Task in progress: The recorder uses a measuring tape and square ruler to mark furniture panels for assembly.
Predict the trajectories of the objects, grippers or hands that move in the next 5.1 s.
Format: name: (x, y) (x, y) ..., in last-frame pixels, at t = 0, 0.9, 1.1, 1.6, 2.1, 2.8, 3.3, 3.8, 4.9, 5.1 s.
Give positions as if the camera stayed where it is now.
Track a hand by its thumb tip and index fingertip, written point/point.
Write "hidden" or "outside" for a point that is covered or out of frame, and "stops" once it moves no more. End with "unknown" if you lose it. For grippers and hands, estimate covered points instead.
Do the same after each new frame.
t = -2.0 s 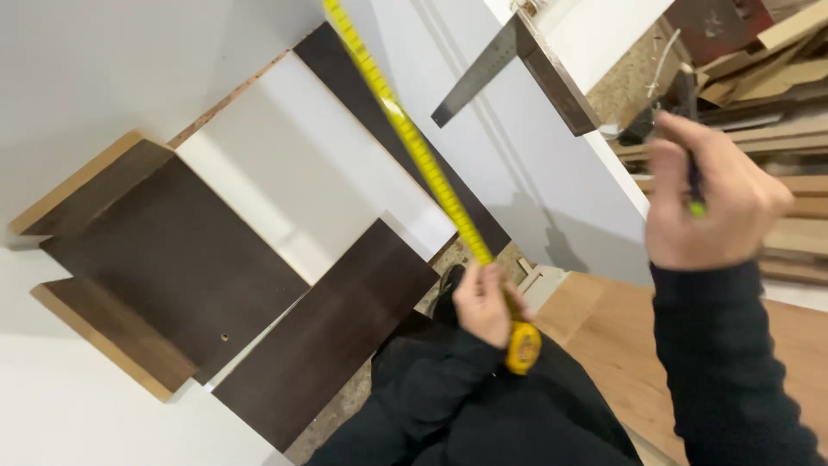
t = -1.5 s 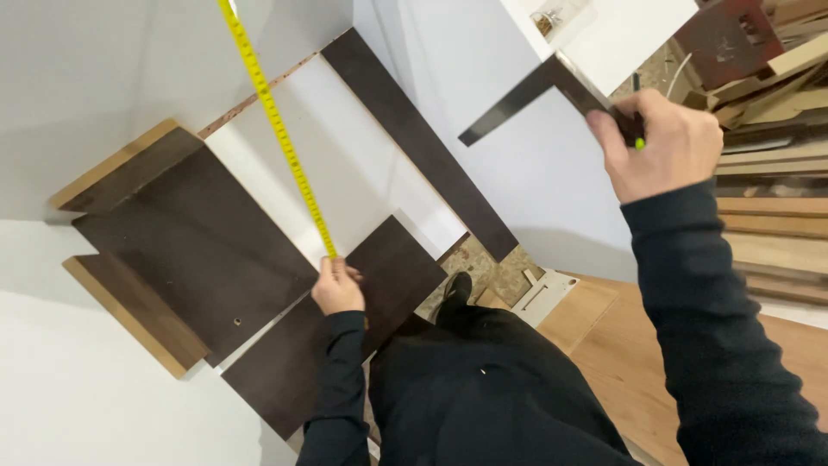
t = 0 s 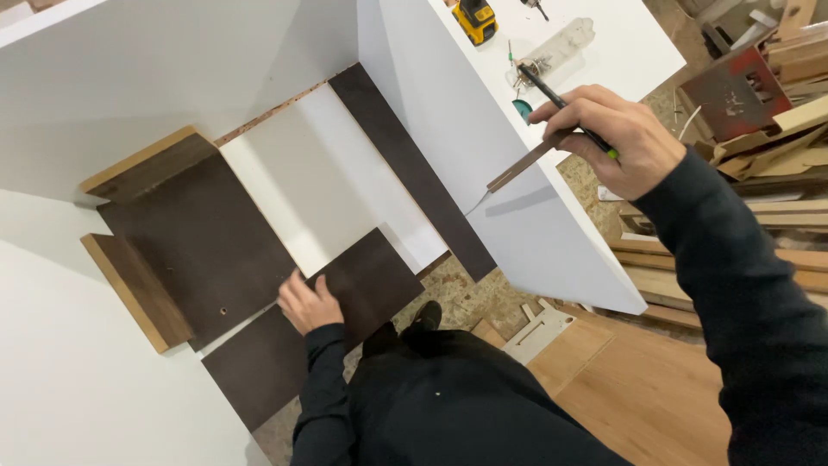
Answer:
steel try square with dark wooden handle: (498, 185) (510, 172) (520, 154) (521, 150) (523, 153) (519, 149) (522, 152) (523, 155) (541, 153) (541, 152)
black pencil with green end: (567, 111) (650, 259) (614, 307) (544, 323) (556, 328) (546, 254) (529, 224) (527, 218) stops
left hand: (318, 276)/(293, 269) (523, 132)/(536, 127) (539, 114)/(548, 105) (541, 122)/(552, 111) (547, 112)/(557, 107) (542, 110)/(545, 107) (542, 115)/(549, 113) (540, 121)/(548, 116) (523, 131)/(545, 119) (522, 131)/(545, 118)
right hand: (561, 139)/(553, 131) (627, 264)/(629, 246) (580, 308)/(603, 281) (523, 318)/(553, 290) (542, 310)/(557, 295) (545, 220)/(550, 217) (536, 193)/(537, 184) (536, 184)/(534, 180) stops

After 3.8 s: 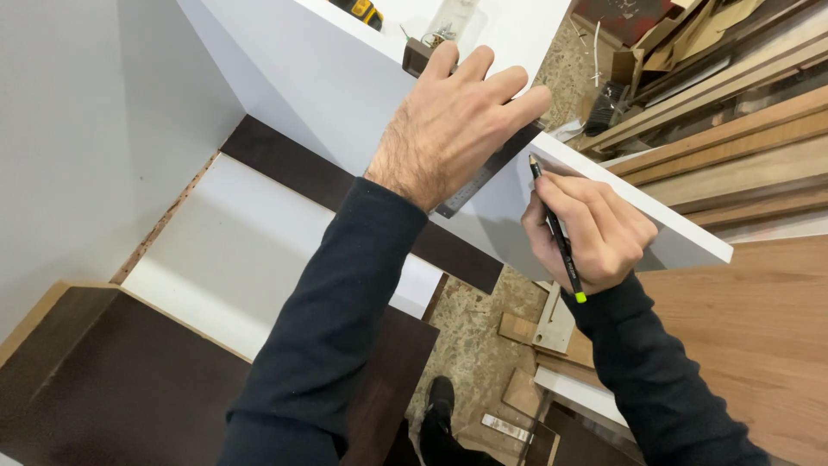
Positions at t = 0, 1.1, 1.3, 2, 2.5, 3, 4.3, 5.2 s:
steel try square with dark wooden handle: (505, 155) (523, 143) stops
black pencil with green end: (558, 229) (552, 223) (553, 224) (553, 225) (552, 223) (552, 223) (548, 223) (535, 224)
left hand: (510, 108)/(519, 97) (492, 127)/(516, 102) (490, 128)/(516, 101) (501, 120)/(515, 101) (506, 115)/(517, 101) (512, 113)/(518, 106) (498, 116)/(515, 99) (504, 113)/(515, 99)
right hand: (544, 184)/(545, 181) (537, 178)/(541, 174) (538, 178)/(543, 175) (539, 178)/(541, 174) (538, 177)/(540, 177) (537, 178)/(540, 177) (535, 179)/(535, 178) (523, 188)/(524, 183)

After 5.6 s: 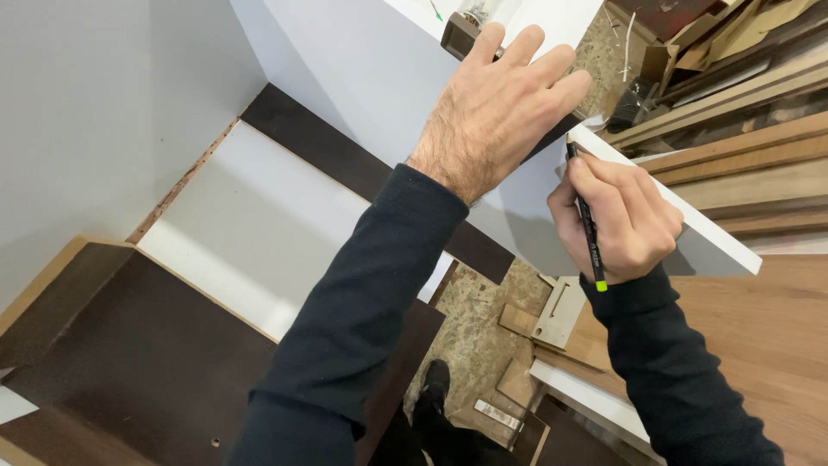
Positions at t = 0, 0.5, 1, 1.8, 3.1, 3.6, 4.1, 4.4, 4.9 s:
yellow tape measure: hidden hidden hidden hidden (271, 398) (271, 398) (278, 410) outside outside
steel try square with dark wooden handle: (555, 133) (552, 135) (552, 134) (546, 132) hidden hidden outside hidden hidden
black pencil with green end: (586, 214) (568, 210) (530, 224) (554, 216) (459, 428) (394, 422) (363, 376) outside outside
left hand: (546, 96)/(551, 87) (548, 95)/(555, 85) (547, 88)/(560, 78) (545, 82)/(554, 77) outside outside/(319, 459) outside outside outside
right hand: (578, 167)/(578, 164) (565, 171)/(566, 165) (530, 193)/(533, 186) (544, 176)/(556, 172) (428, 454)/(400, 435) (361, 443)/(353, 423) (342, 385)/(334, 375) outside outside

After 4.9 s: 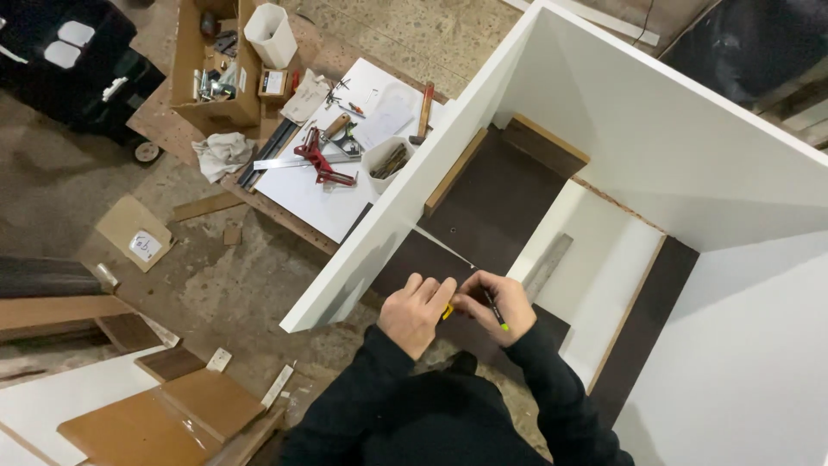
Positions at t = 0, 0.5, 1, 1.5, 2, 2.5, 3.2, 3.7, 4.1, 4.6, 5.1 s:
yellow tape measure: (445, 309) (452, 285) (470, 292) (402, 297) (328, 359) (336, 324) (330, 312) (344, 284) (343, 283) (306, 333) (301, 323)
black pencil with green end: (490, 302) (503, 267) (524, 261) (621, 172) (607, 141) (547, 116) (529, 80) (527, 94) (527, 89) (529, 91) (535, 80)
left hand: (442, 301)/(449, 283) (469, 289)/(449, 258) (500, 290)/(479, 279) (437, 292)/(419, 287) (362, 340)/(357, 335) (367, 302)/(357, 305) (355, 278)/(348, 292) (359, 255)/(354, 268) (361, 258)/(349, 273) (338, 292)/(276, 287) (334, 282)/(296, 280)
right hand: (457, 296)/(462, 297) (469, 296)/(471, 268) (493, 289)/(500, 279) (610, 175)/(596, 183) (595, 104)/(574, 118) (520, 92)/(508, 109) (510, 58)/(507, 71) (507, 72)/(503, 72) (505, 66)/(501, 74) (507, 68)/(506, 78) (514, 58)/(514, 60)

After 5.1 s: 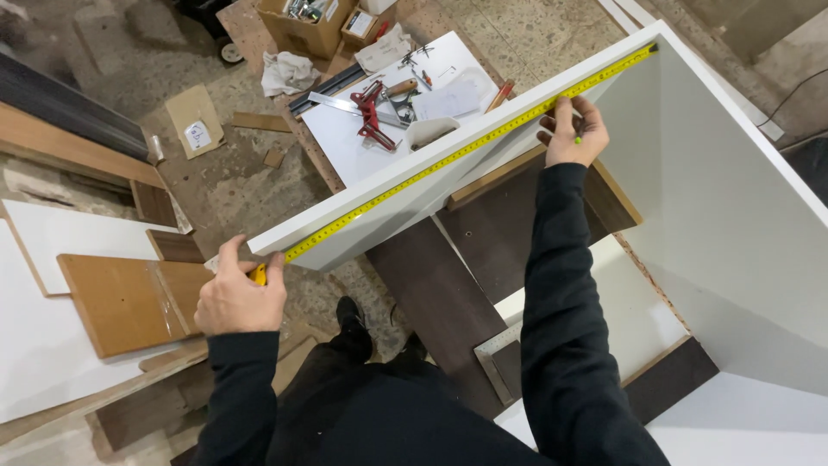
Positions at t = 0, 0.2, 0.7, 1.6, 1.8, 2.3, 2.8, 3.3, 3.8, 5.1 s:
black pencil with green end: (577, 129) (577, 130) (557, 194) (472, 207) (474, 201) (502, 192) (499, 200) (498, 197) (500, 191) (504, 182)
left hand: (280, 255)/(244, 238) (279, 258)/(253, 248) (283, 254)/(262, 253) (278, 253)/(257, 252) (276, 252)/(255, 253) (276, 250)/(253, 252) (268, 255)/(242, 254) (263, 254)/(238, 248) (273, 251)/(248, 242) (274, 246)/(250, 241)
right hand: (564, 99)/(564, 100) (567, 99)/(574, 91) (575, 161)/(561, 127) (446, 194)/(447, 188) (447, 186)/(446, 182) (465, 181)/(468, 169) (463, 184)/(464, 174) (463, 191)/(462, 179) (461, 183)/(462, 172) (467, 170)/(468, 160)

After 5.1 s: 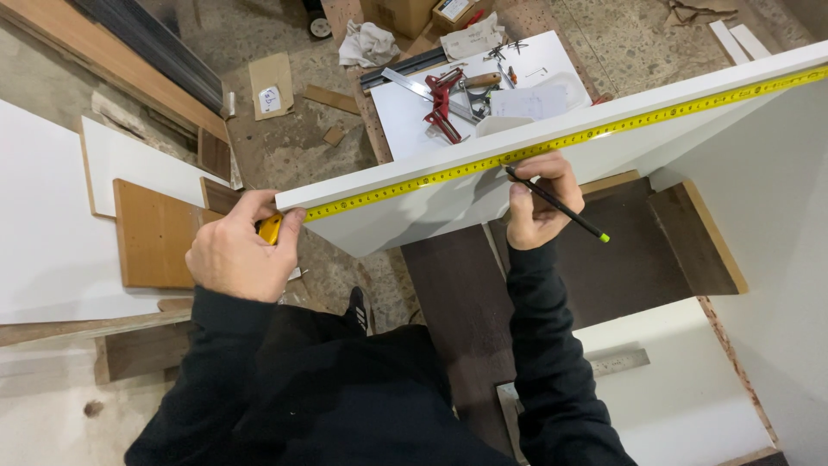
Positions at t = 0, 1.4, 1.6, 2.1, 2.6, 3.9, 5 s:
black pencil with green end: (558, 203) (537, 205) (537, 205) (536, 205) (540, 202) (536, 193) (533, 187)
left hand: (299, 209)/(278, 198) (304, 205)/(282, 193) (304, 206)/(282, 195) (303, 205)/(283, 192) (305, 203)/(283, 192) (301, 216)/(268, 185) (298, 219)/(261, 182)
right hand: (521, 181)/(524, 171) (500, 183)/(504, 173) (500, 182)/(504, 173) (498, 183)/(503, 173) (502, 180)/(507, 171) (493, 178)/(496, 166) (489, 176)/(491, 164)

